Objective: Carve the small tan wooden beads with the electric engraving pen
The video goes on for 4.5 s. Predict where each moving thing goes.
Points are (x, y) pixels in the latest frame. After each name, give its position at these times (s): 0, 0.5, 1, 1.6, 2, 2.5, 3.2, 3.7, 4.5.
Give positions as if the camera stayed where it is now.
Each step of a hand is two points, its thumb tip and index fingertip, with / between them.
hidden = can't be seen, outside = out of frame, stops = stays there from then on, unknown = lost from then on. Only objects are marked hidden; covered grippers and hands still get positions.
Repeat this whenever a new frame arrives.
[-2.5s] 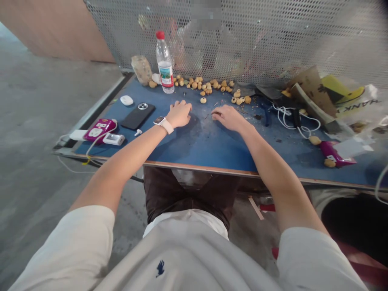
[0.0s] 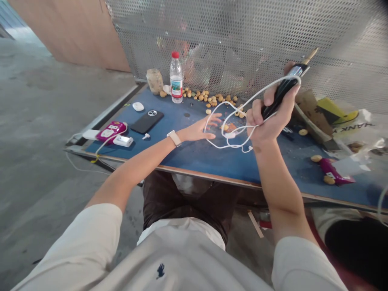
black electric engraving pen with white cable: (285, 87) (293, 54) (339, 125) (189, 142) (147, 143) (138, 136) (139, 138) (139, 138) (135, 137)
left hand: (218, 139)/(224, 117) (249, 154)/(242, 115) (168, 165)/(174, 167) (151, 158)/(162, 153) (155, 164)/(163, 158) (119, 144)/(120, 138) (130, 145)/(130, 135) stops
right hand: (288, 83)/(274, 61) (306, 41)/(276, 25) (386, 101)/(333, 76) (186, 149)/(193, 146) (149, 151)/(150, 149) (137, 146)/(140, 147) (139, 146)/(139, 144) (139, 144)/(141, 145) (136, 142)/(139, 143)

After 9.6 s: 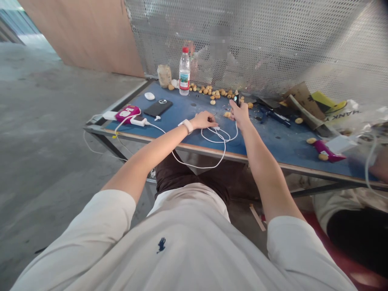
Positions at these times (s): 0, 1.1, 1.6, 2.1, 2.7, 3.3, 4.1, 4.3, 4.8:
small tan wooden bead: (227, 115) (227, 115) (227, 115) (226, 114) (215, 107) stops

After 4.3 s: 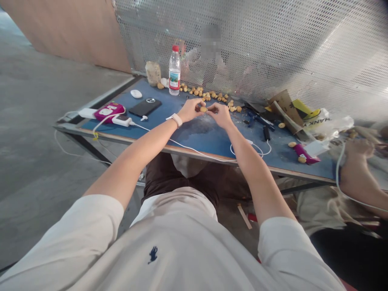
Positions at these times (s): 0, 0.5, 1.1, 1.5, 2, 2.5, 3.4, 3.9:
small tan wooden bead: (204, 109) (204, 108) (204, 109) (205, 109) (205, 110) (205, 111) (233, 109) (236, 114)
left hand: (205, 113)/(204, 108) (205, 111)/(204, 109) (203, 113)/(205, 109) (206, 112)/(205, 109) (207, 113)/(206, 110) (204, 115)/(204, 109) (206, 107)/(199, 114) (176, 186)/(181, 184)
right hand: (203, 112)/(206, 111) (202, 110)/(206, 110) (201, 113)/(207, 110) (204, 113)/(207, 109) (203, 111)/(208, 110) (203, 114)/(206, 111) (234, 111)/(234, 109) unknown

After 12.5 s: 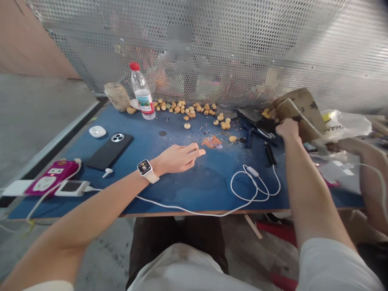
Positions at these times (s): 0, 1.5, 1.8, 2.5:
left hand: (191, 156)/(202, 152) (193, 158)/(199, 158) (193, 160)/(198, 160) (193, 160)/(196, 161)
right hand: (279, 126)/(280, 126) (265, 123)/(272, 121) (263, 125)/(266, 116) unknown

